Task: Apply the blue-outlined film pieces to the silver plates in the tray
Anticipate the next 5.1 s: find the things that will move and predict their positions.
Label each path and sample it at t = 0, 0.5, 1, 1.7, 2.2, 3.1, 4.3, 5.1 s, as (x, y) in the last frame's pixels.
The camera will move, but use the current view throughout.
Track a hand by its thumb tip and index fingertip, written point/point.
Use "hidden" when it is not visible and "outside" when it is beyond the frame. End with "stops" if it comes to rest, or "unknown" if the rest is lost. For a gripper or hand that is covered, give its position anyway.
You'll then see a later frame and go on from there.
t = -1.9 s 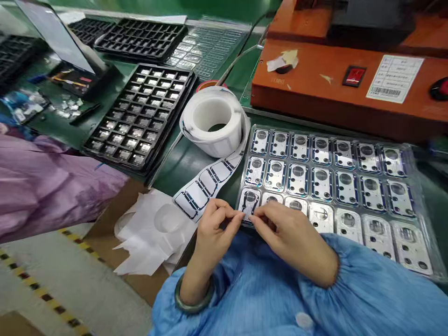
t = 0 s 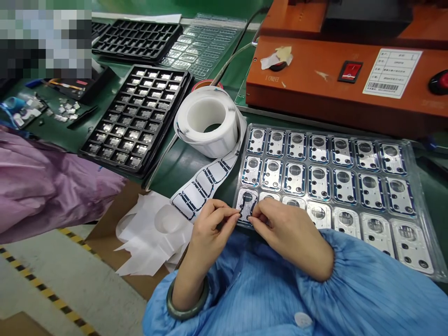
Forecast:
silver plate: (246, 203) (246, 203) (246, 203) (277, 201) (286, 197) (277, 213) (282, 226) (292, 234)
blue-outlined film piece: (246, 205) (246, 205) (246, 205) (280, 203) (290, 199) (280, 214) (288, 225) (294, 235)
left hand: (235, 215)/(240, 212) (236, 214)/(240, 212) (235, 213)/(238, 215) (238, 211)/(244, 199) (265, 211)/(270, 200) (261, 206)/(263, 208) (253, 205)/(257, 209) (274, 213)/(272, 226)
right hand: (256, 217)/(259, 222) (256, 217)/(259, 221) (252, 217)/(255, 219) (286, 220)/(293, 226) (295, 216)/(301, 221) (285, 228)/(293, 237) (312, 241)/(297, 226) (298, 216)/(295, 228)

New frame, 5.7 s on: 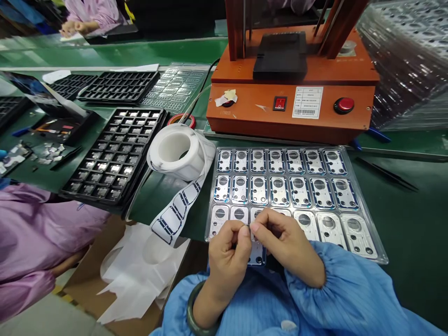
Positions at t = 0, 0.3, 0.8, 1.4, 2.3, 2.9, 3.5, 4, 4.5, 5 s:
silver plate: (255, 249) (256, 249) (255, 247) (234, 230) (219, 221) (214, 224) stops
blue-outlined film piece: (255, 249) (256, 249) (255, 246) (235, 230) (219, 221) (214, 224) stops
blue-outlined film piece: (162, 231) (162, 231) (162, 231) (162, 231) (162, 231) (162, 231) (157, 243) (152, 247) (142, 250) (149, 247)
white backing strip of film pieces: (180, 208) (180, 208) (180, 208) (180, 208) (180, 208) (180, 208) (178, 213) (174, 217) (170, 216) (174, 213)
left hand: (244, 227)/(246, 238) (243, 227)/(246, 238) (245, 226)/(247, 238) (216, 216)/(224, 224) (218, 215)/(211, 207) (148, 248)/(146, 243) (161, 239)/(159, 238) (155, 251)/(152, 255) (151, 256)/(146, 258) (149, 256)/(149, 258)
right hand: (251, 224)/(259, 237) (251, 228)/(255, 236) (257, 228)/(256, 235) (248, 252)/(251, 257) (248, 230)/(249, 241) (241, 242)/(241, 252) (242, 240)/(241, 246) (218, 265)/(214, 267) (153, 257)/(145, 245) (158, 246)/(151, 234)

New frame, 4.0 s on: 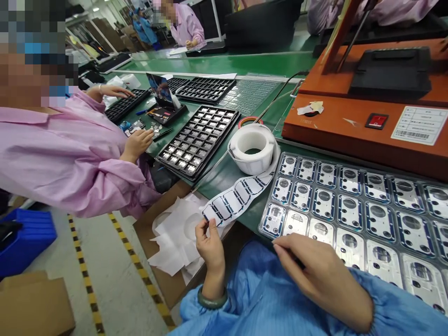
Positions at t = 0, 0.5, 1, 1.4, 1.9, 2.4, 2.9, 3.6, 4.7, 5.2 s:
blue-outlined film piece: (213, 216) (208, 214) (210, 215) (211, 216) (212, 217) (219, 219) (220, 220) (199, 223) (289, 263) (297, 222)
white backing strip of film pieces: (237, 198) (237, 195) (238, 194) (239, 193) (240, 193) (245, 190) (244, 191) (242, 192) (237, 193) (237, 193)
left hand: (212, 220)/(207, 222) (209, 222)/(203, 223) (208, 222)/(205, 223) (209, 222)/(208, 227) (210, 241)/(208, 249) (214, 215)/(218, 213) (217, 213)/(222, 208) (200, 222)/(203, 225) (281, 275)/(295, 220) (273, 228)/(281, 225)
right hand: (280, 250)/(273, 252) (214, 223)/(209, 212) (216, 217)/(211, 206) (217, 216)/(212, 206) (219, 216)/(213, 208) (222, 216)/(216, 209) (220, 216)/(216, 210) (224, 216)/(216, 211) (286, 280)/(290, 286) (313, 237)/(308, 249)

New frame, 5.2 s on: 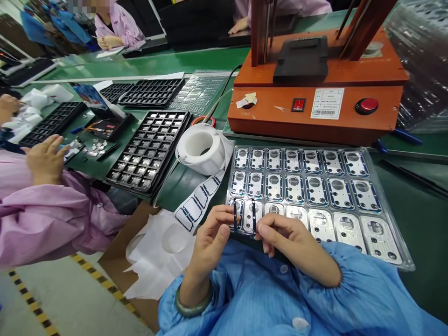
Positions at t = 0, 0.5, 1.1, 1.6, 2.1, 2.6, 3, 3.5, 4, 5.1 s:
blue-outlined film piece: (244, 217) (243, 214) (245, 212) (252, 211) (252, 213) (251, 213) (251, 212) (251, 213) stops
left hand: (227, 228)/(236, 221) (233, 223)/(233, 228) (237, 223)/(237, 228) (242, 220)/(243, 220) (242, 222)/(244, 224) stops
right hand: (257, 227)/(258, 239) (262, 223)/(257, 236) (257, 222)/(255, 220) (264, 220)/(264, 229) (260, 222)/(261, 232) (259, 222)/(260, 232) (259, 222)/(260, 231) (258, 223)/(259, 230) (262, 223)/(263, 231) (261, 228)/(266, 233)

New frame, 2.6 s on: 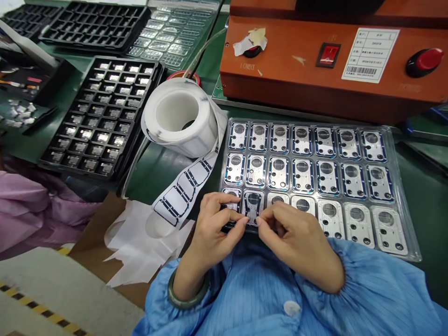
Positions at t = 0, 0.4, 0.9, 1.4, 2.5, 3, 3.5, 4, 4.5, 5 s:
silver plate: (253, 207) (253, 207) (253, 207) (253, 207) (253, 207) (264, 204) (273, 201) (270, 202) (264, 209) (259, 220)
blue-outlined film piece: (252, 207) (252, 207) (252, 207) (253, 208) (253, 209) (262, 207) (273, 204) (270, 204) (265, 210) (260, 221)
left hand: (242, 218)/(243, 223) (242, 218)/(243, 221) (244, 216)/(244, 220) (244, 217)/(244, 220) (240, 218)/(242, 220) (246, 225)/(253, 218) (247, 211)/(254, 199) (265, 215)/(261, 208) (255, 208)/(254, 210) (247, 212)/(248, 214)
right hand: (263, 219)/(263, 229) (262, 218)/(262, 228) (262, 220)/(261, 227) (265, 219)/(266, 226) (262, 222)/(267, 227) (281, 224)/(280, 231) (289, 223)/(293, 232) (284, 221)/(285, 229) (283, 225)/(285, 234) (276, 233)/(280, 244)

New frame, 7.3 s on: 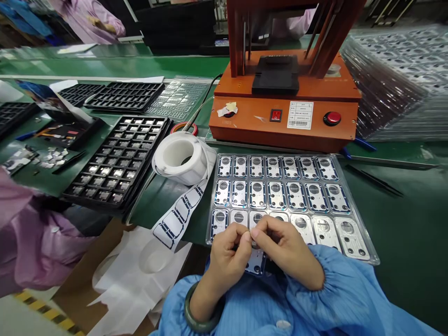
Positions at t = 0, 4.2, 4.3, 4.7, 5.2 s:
silver plate: (255, 257) (233, 236) (230, 234) (236, 234) (236, 231)
blue-outlined film piece: (255, 257) (233, 236) (230, 234) (236, 234) (236, 231)
left hand: (247, 234)/(248, 248) (212, 219)/(217, 236) stops

